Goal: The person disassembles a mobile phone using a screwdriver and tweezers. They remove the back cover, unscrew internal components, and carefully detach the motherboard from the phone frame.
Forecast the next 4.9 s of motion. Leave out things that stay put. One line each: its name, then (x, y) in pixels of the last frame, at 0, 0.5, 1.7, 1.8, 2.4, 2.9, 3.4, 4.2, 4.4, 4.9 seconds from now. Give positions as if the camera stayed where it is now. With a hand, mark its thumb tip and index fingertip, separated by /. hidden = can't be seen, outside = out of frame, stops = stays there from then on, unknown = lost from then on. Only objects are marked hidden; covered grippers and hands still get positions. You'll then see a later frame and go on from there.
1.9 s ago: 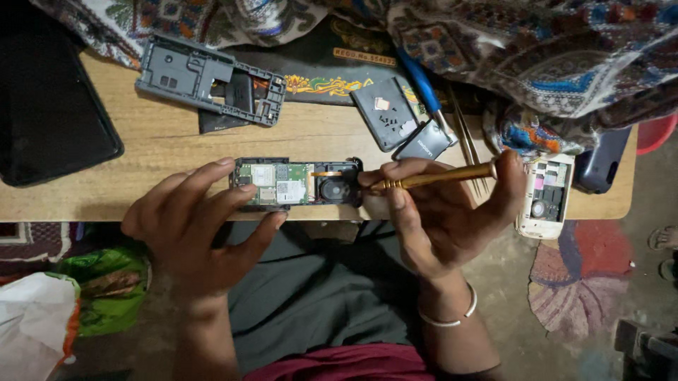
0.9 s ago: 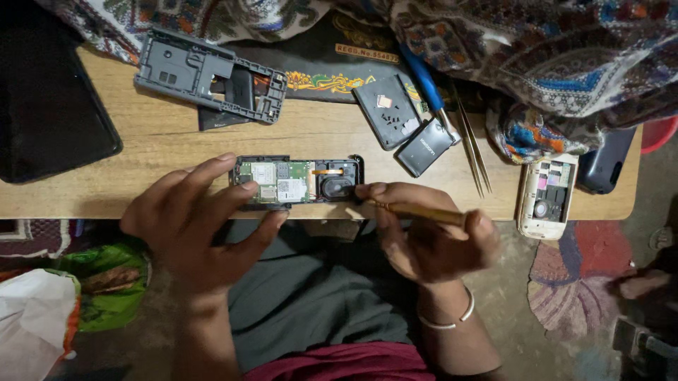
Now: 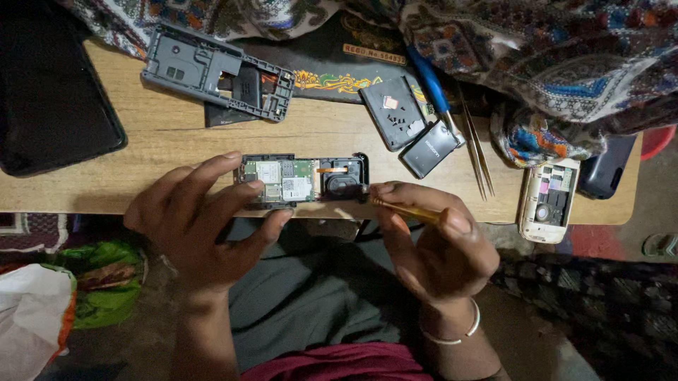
gold precision screwdriver: (408, 211) (394, 215) (392, 207) (388, 207) (391, 211) (390, 206) (389, 209) (398, 211) (395, 212) (449, 184)
right hand: (381, 215)/(438, 211) (371, 220)/(407, 217) (364, 200)/(424, 194) (361, 211)/(409, 194) (366, 217)/(416, 211) (371, 215)/(422, 206) (359, 211)/(416, 210) (367, 206)/(436, 210) (359, 216)/(427, 217) (425, 198)/(531, 166)

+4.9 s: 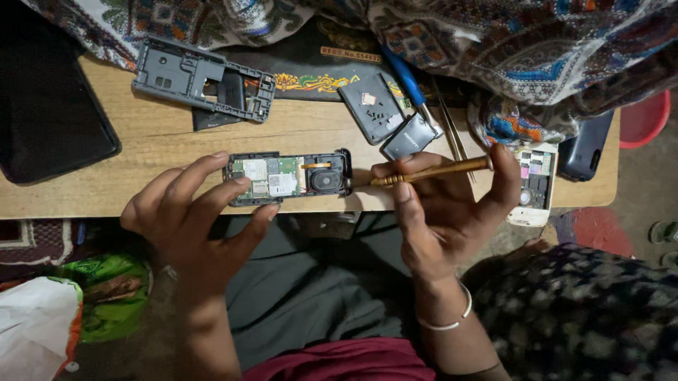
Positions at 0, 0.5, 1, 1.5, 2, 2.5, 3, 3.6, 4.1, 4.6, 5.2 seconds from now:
gold precision screwdriver: (426, 174) (413, 176) (414, 179) (420, 181) (414, 184) (412, 186) (414, 187) (456, 156) (470, 118) (464, 110) (428, 209)
right hand: (406, 189)/(498, 152) (389, 191)/(472, 160) (390, 194)/(475, 164) (398, 191)/(491, 160) (389, 195)/(477, 169) (387, 196)/(474, 174) (388, 197)/(474, 178) (427, 156)/(522, 128) (440, 125)/(463, 104) (442, 120)/(461, 102) (411, 212)/(437, 196)

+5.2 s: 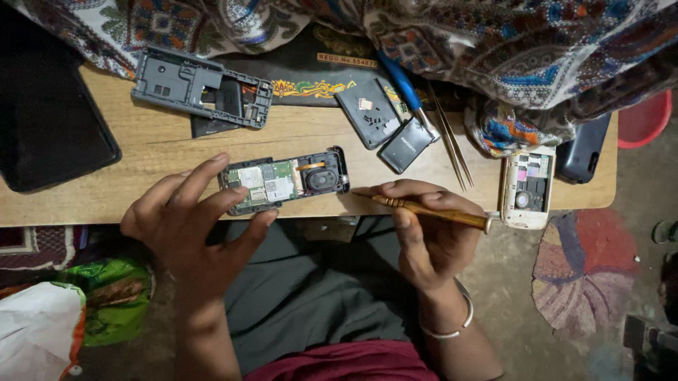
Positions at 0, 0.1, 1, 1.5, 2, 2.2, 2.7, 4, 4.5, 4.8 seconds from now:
opened black phone with exposed green circuit board: (284, 181) (285, 181) (282, 183) (286, 182) (285, 182) (285, 183) (278, 186) (303, 191) stops
gold precision screwdriver: (424, 210) (419, 213) (402, 218) (392, 215) (395, 218) (417, 230) (407, 218) (413, 224) (414, 232) (408, 246)
left hand: (277, 209)/(243, 198) (276, 211)/(241, 198) (276, 211)/(241, 202) (277, 208)/(244, 199) (276, 212)/(243, 198) (276, 214)/(243, 202) (276, 221)/(223, 196) (341, 167)/(334, 136) (336, 218)/(318, 151) (335, 218)/(318, 151)
right hand: (407, 213)/(433, 197) (397, 214)/(426, 201) (377, 215)/(398, 204) (383, 225)/(398, 229) (379, 218)/(402, 219) (401, 226)/(420, 224) (399, 225)/(411, 216) (402, 223)/(407, 209) (396, 228)/(405, 219) (386, 238)/(399, 230)

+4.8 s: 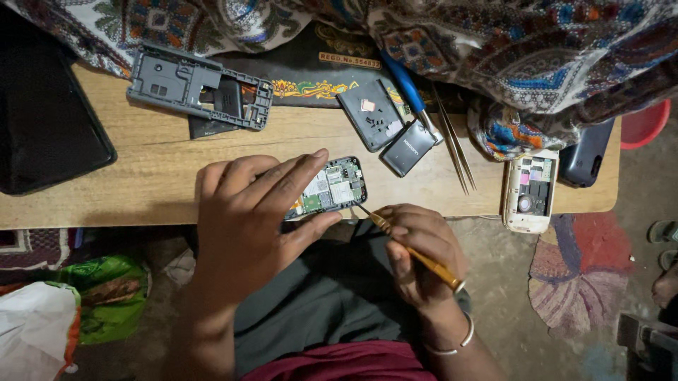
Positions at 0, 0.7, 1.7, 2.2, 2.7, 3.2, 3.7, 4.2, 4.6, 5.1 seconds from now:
opened black phone with exposed green circuit board: (304, 195) (306, 194) (304, 193) (304, 194) (303, 194) (304, 194) (306, 194) (305, 198) (305, 181) (307, 182)
gold precision screwdriver: (412, 248) (411, 240) (381, 254) (398, 260) (372, 250) (363, 267) (352, 259) (402, 240) (376, 281) (414, 275)
left hand: (338, 219)/(322, 150) (338, 217)/(322, 150) (337, 217)/(323, 151) (337, 230)/(321, 150) (322, 227)/(323, 152) (327, 224)/(326, 154) (330, 226)/(325, 152) (333, 233)/(317, 154) (293, 209)/(269, 167) (340, 213)/(296, 148)
right hand: (390, 239)/(403, 231) (387, 229)/(401, 222) (367, 248)/(372, 244) (372, 253)/(379, 240) (341, 242)/(354, 230) (333, 255)/(346, 245) (335, 247)/(344, 245) (383, 234)/(390, 221) (350, 274)/(354, 263) (386, 269)/(391, 248)

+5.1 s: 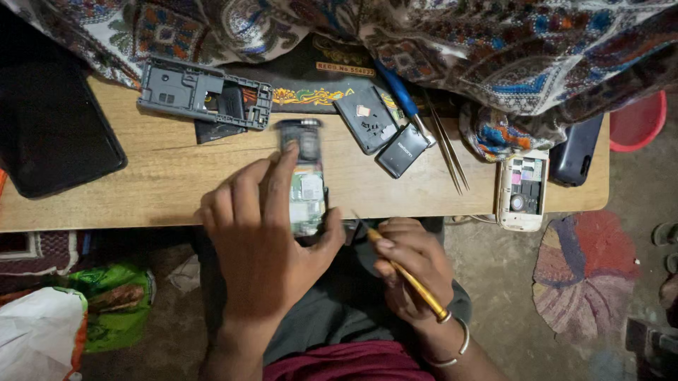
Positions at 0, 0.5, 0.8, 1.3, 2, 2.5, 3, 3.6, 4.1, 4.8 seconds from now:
opened black phone with exposed green circuit board: (302, 182) (311, 184) (311, 186) (312, 185) (315, 188) (313, 187) (315, 188) (314, 188) (313, 189) (307, 183)
gold precision screwdriver: (403, 269) (385, 237) (380, 230) (371, 238) (359, 255) (370, 244) (358, 261) (353, 264) (352, 265) (341, 257)
left hand: (333, 212)/(290, 150) (319, 218)/(287, 162) (314, 219)/(289, 167) (315, 219)/(293, 169) (314, 223)/(295, 164) (314, 221)/(292, 166) (314, 222)/(296, 166) (316, 222)/(295, 162) (309, 219)/(293, 161) (307, 216)/(283, 165)
right hand: (377, 264)/(381, 243) (353, 234)/(362, 215) (347, 226)/(356, 211) (339, 239)/(347, 222) (324, 245)/(337, 230) (339, 236)/(347, 223) (323, 247)/(335, 233) (325, 251)/(334, 241) (325, 251)/(334, 242) (329, 245)/(323, 241)

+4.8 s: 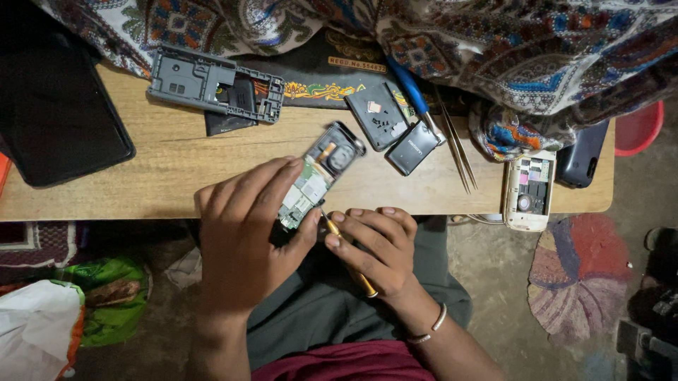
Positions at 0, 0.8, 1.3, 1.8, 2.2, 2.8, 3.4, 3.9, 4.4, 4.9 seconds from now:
opened black phone with exposed green circuit board: (318, 178) (316, 188) (316, 189) (315, 189) (310, 190) (318, 191) stops
gold precision screwdriver: (349, 254) (369, 185) (366, 181) (366, 186) (431, 207) (433, 223) (408, 211) (388, 249) (385, 248) (400, 252)
left hand: (316, 212)/(296, 159) (300, 222)/(282, 175) (304, 220)/(281, 177) (301, 220)/(281, 180) (311, 229)/(287, 170) (343, 205)/(323, 149) (330, 213)/(329, 155) (340, 205)/(329, 155) (343, 208)/(331, 156) (344, 211)/(328, 157)
right hand: (336, 241)/(331, 237) (333, 203)/(350, 178) (331, 205)/(353, 177) (329, 206)/(351, 177) (412, 208)/(405, 156) (414, 212)/(410, 203) (372, 199)/(383, 195) (361, 229)/(372, 217) (355, 230)/(366, 223) (373, 240)/(380, 227)

